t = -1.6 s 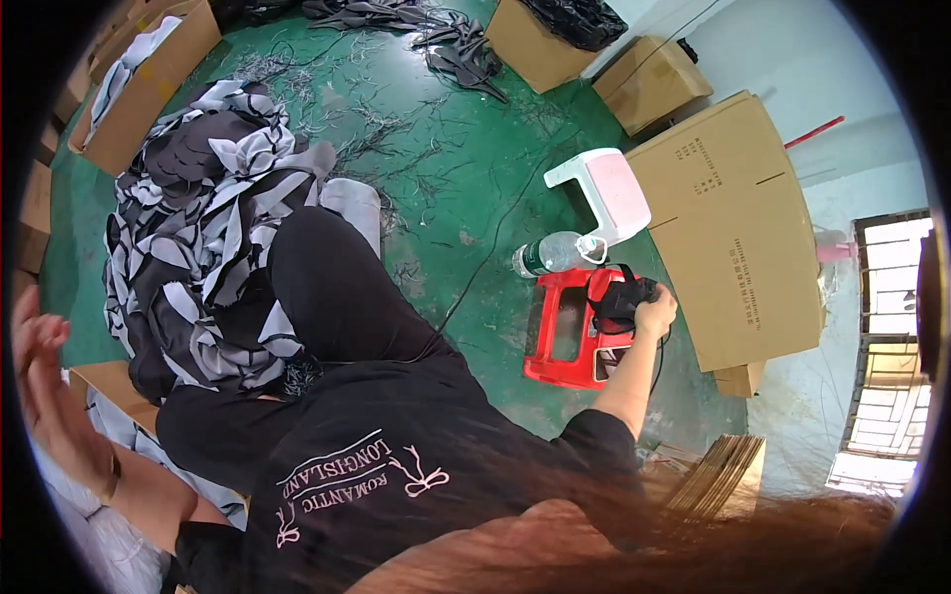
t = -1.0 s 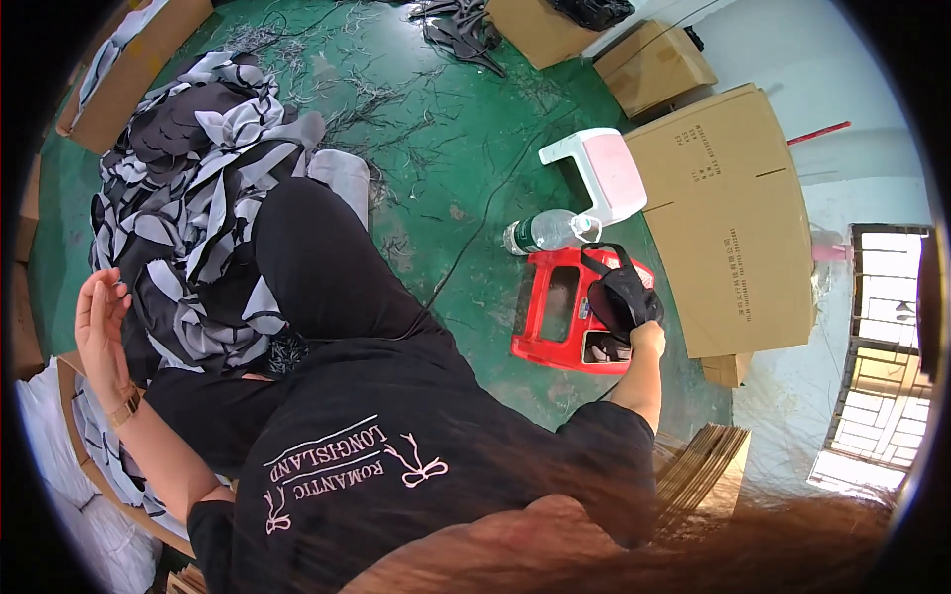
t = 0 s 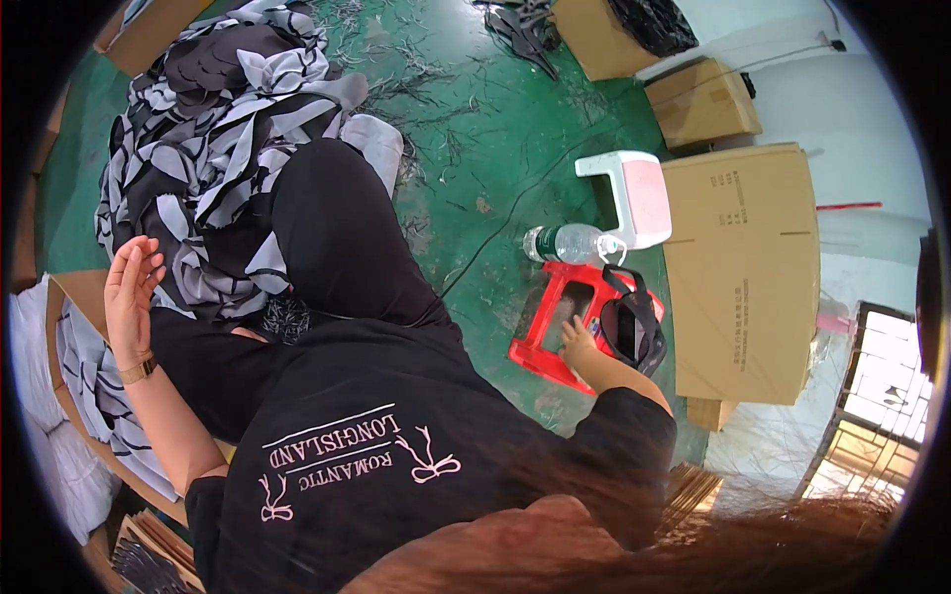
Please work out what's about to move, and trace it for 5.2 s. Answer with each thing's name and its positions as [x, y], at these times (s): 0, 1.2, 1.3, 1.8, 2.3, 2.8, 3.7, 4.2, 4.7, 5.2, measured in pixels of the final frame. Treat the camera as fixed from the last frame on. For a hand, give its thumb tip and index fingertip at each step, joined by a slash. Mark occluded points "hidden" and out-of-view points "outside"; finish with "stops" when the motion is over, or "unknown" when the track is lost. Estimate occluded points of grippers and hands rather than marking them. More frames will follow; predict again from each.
blue electric scissors: hidden [299, 291] [299, 291] [312, 279] [303, 275] [275, 247] [244, 209] [256, 275] stops
grey and black fabric piece: hidden [278, 254] [278, 254] [296, 247] [270, 242] [148, 297] [216, 308] [205, 314] [196, 314] [202, 320]
left hand: [132, 253]/[142, 238] [176, 273]/[187, 265] [216, 269]/[226, 265] [298, 283]/[304, 299] [258, 255]/[258, 251] [148, 316]/[147, 283] [182, 296]/[192, 292] [181, 300]/[179, 290] [183, 304]/[173, 292] [194, 307]/[186, 297]
right hand: [579, 376]/[563, 357] [503, 369]/[497, 359] [481, 316]/[477, 308] [312, 290]/[311, 267] [315, 286]/[331, 280] [288, 253]/[288, 235] [304, 237]/[290, 217] [300, 285]/[294, 267] [308, 286]/[299, 271] [307, 281]/[295, 267]

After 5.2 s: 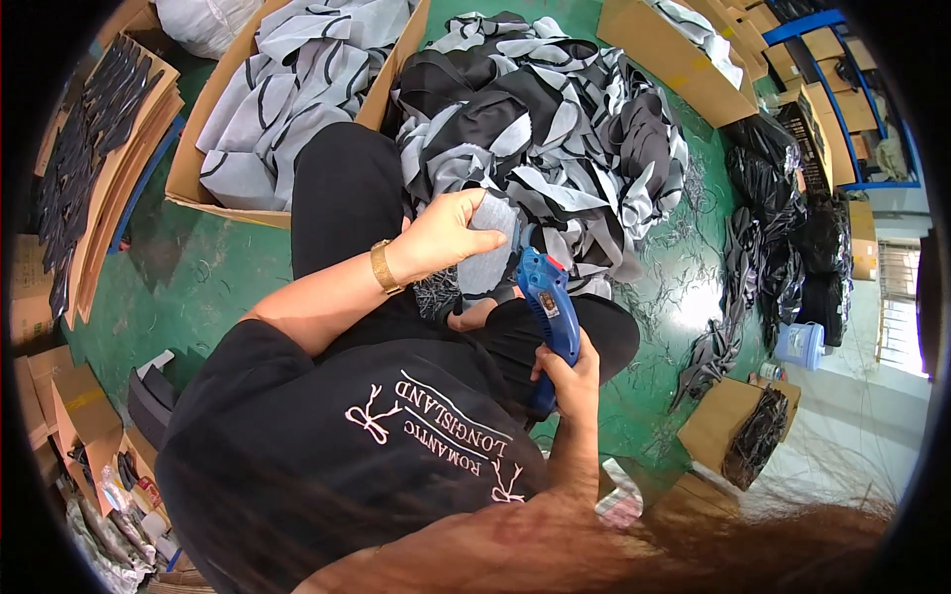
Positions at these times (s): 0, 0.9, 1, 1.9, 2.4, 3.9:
blue electric scissors: [550, 309] [554, 317] [556, 314] [585, 267] [564, 314] [601, 261]
grey and black fabric piece: [489, 245] [481, 269] [481, 269] [521, 261] [509, 200] [521, 256]
left hand: [504, 237]/[508, 222] [468, 276]/[490, 273] [467, 278]/[492, 276] [516, 211]/[535, 214] [531, 218]/[535, 205] [512, 271]/[536, 254]
right hand: [543, 352]/[547, 334] [549, 360]/[541, 334] [550, 356]/[541, 330] [550, 308]/[568, 288] [551, 350]/[553, 329] [571, 293]/[577, 279]

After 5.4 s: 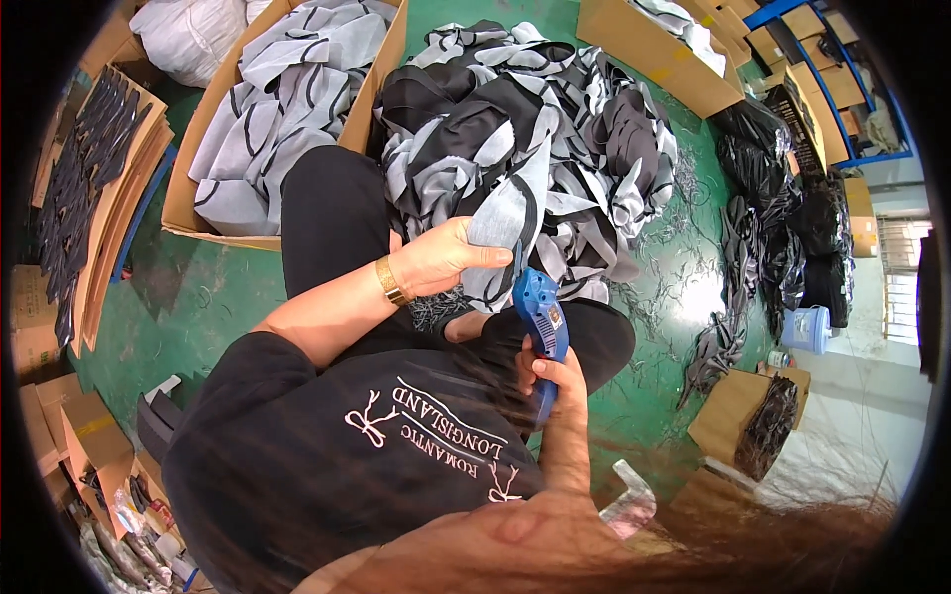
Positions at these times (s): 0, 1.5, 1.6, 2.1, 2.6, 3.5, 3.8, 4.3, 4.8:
blue electric scissors: [545, 327] [537, 311] [537, 311] [539, 307] [541, 313] [633, 281] [639, 274] [628, 264] [612, 240]
grey and black fabric piece: [505, 230] [476, 205] [477, 204] [485, 210] [485, 238] [357, 118] [261, 106] stops
grey and black fabric piece: [572, 205] [572, 205] [572, 205] [572, 205] [572, 205] [572, 205] [572, 205] [553, 192] [550, 179]
left hand: [506, 256]/[519, 242] [487, 226]/[496, 218] [487, 229]/[495, 222] [486, 244]/[495, 234] [474, 266]/[492, 246] [300, 132]/[300, 111] [377, 118]/[380, 106] [515, 191]/[515, 202] [511, 179]/[526, 179]
right hand: [539, 366]/[526, 345] [530, 352]/[534, 333] [528, 351]/[532, 333] [531, 349]/[534, 329] [533, 353]/[534, 332] [617, 307]/[610, 288] [627, 300]/[618, 282] [624, 300]/[609, 280] [596, 263]/[592, 249]

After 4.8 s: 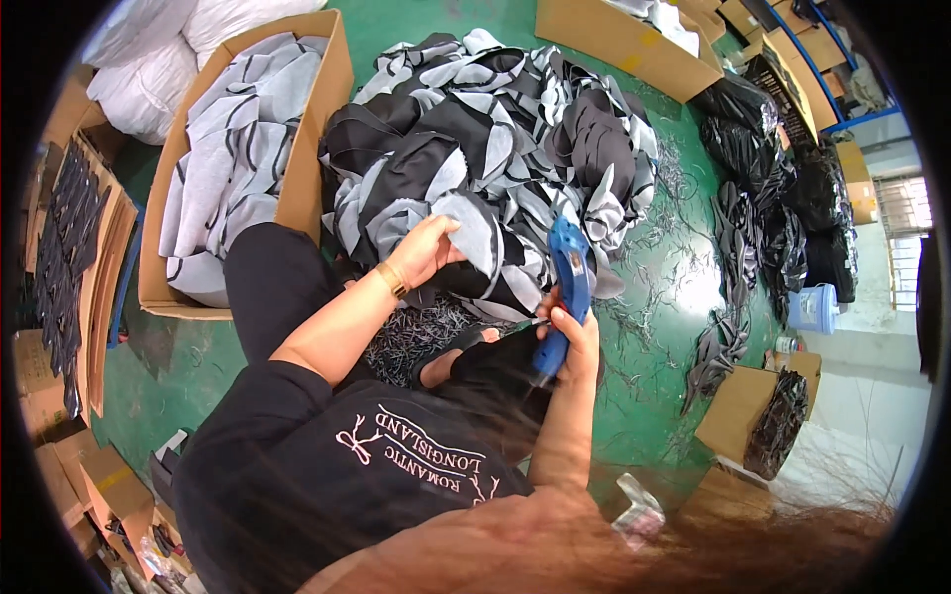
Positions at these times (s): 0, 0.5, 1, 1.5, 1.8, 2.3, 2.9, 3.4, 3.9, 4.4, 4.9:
blue electric scissors: [572, 279] [484, 280] [518, 337] [490, 367] [495, 365] [498, 366] [492, 359] [474, 299] [500, 363] [489, 369] [499, 322]
grey and black fabric piece: [473, 241] [414, 320] [366, 289] [369, 283] [362, 286] [364, 299] [372, 323] [405, 351] [376, 331] [368, 342] [396, 361]
left hand: [455, 223]/[474, 219] [448, 312]/[459, 293] [411, 273]/[427, 273] [423, 289]/[432, 281] [420, 290]/[427, 276] [409, 307]/[418, 286] [400, 338]/[418, 304] [425, 355]/[446, 321] [414, 291]/[423, 273] [409, 316]/[420, 296] [425, 346]/[438, 313]
right hand: [554, 311]/[552, 290] [455, 323]/[487, 295] [507, 378]/[514, 357] [478, 406]/[490, 388] [484, 407]/[491, 384] [490, 412]/[494, 386] [487, 405]/[491, 380] [450, 351]/[475, 328] [494, 409]/[496, 379] [488, 416]/[491, 388] [478, 371]/[486, 345]

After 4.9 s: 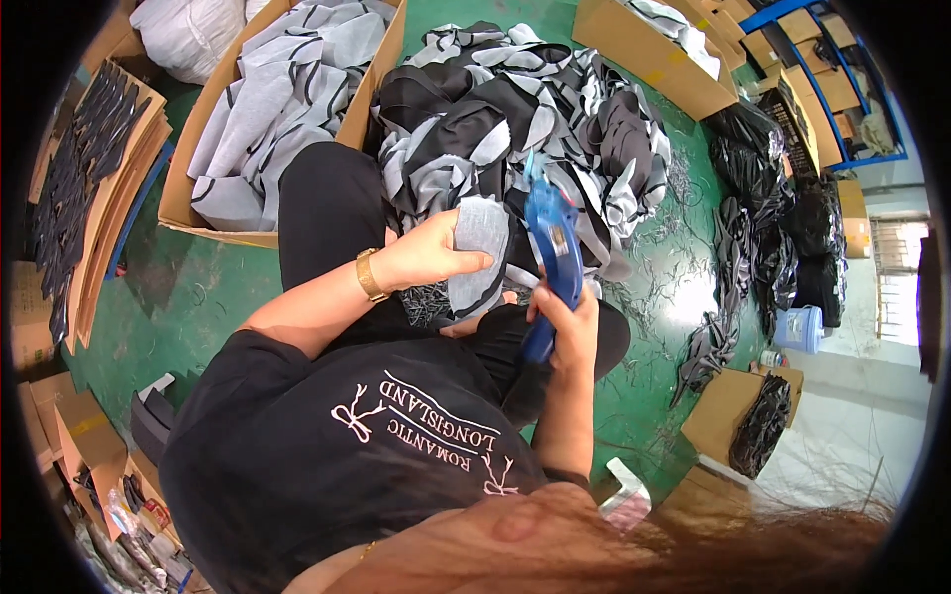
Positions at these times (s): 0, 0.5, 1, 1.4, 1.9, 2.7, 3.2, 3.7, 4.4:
blue electric scissors: [556, 249] [550, 241] [535, 298] [532, 297] [556, 280] [534, 303] [543, 285] [544, 296] [538, 303]
grey and black fabric piece: [480, 255] [477, 259] [460, 262] [470, 259] [472, 246] [473, 247] [482, 246] [475, 235] [473, 240]
left hand: [487, 264]/[500, 238] [496, 235]/[503, 229] [491, 197]/[501, 198] [497, 208]/[507, 204] [494, 209]/[501, 198] [499, 223]/[510, 191] [503, 244]/[522, 213] [487, 208]/[497, 202] [491, 232]/[493, 222]
right hand: [534, 291]/[539, 273] [536, 286]/[535, 264] [531, 339]/[523, 316] [527, 342]/[515, 321] [545, 326]/[534, 303] [530, 349]/[519, 327] [538, 327]/[526, 307] [533, 335]/[541, 315] [526, 342]/[535, 323]

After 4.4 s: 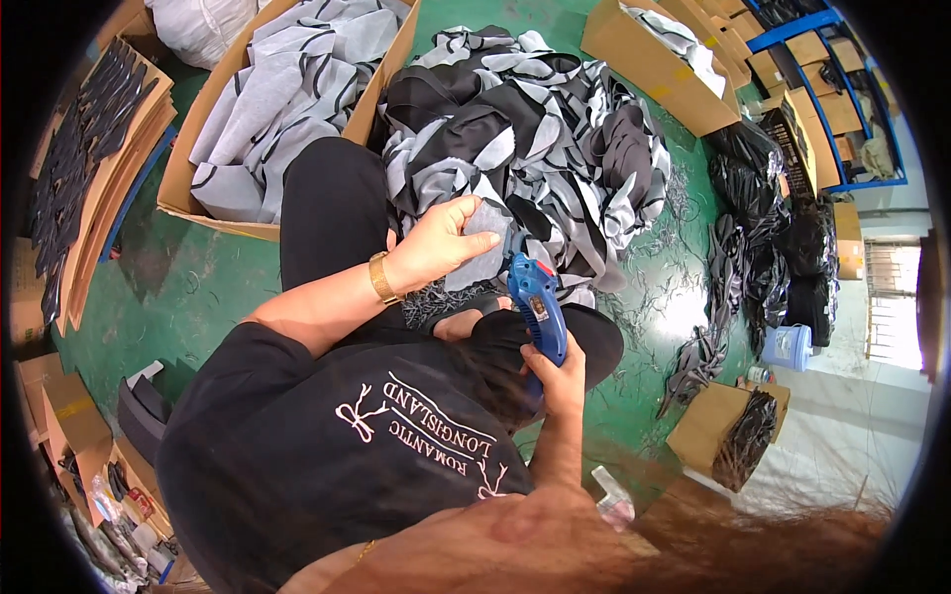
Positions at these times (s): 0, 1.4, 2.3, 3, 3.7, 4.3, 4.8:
blue electric scissors: [539, 312] [544, 249] [539, 308] [553, 312] [562, 249] [564, 311] [552, 321]
grey and black fabric piece: [481, 247] [498, 295] [474, 211] [490, 222] [508, 268] [496, 241] [488, 226]
left hand: [500, 240]/[501, 229] [496, 236]/[520, 256] [501, 227]/[506, 211] [502, 247]/[514, 228] [503, 294]/[523, 273] [502, 221]/[511, 218] [506, 236]/[512, 226]
right hand: [525, 350]/[535, 332] [515, 296]/[535, 275] [528, 347]/[531, 328] [542, 353]/[545, 333] [534, 291]/[554, 273] [549, 346]/[552, 325] [541, 362]/[546, 341]

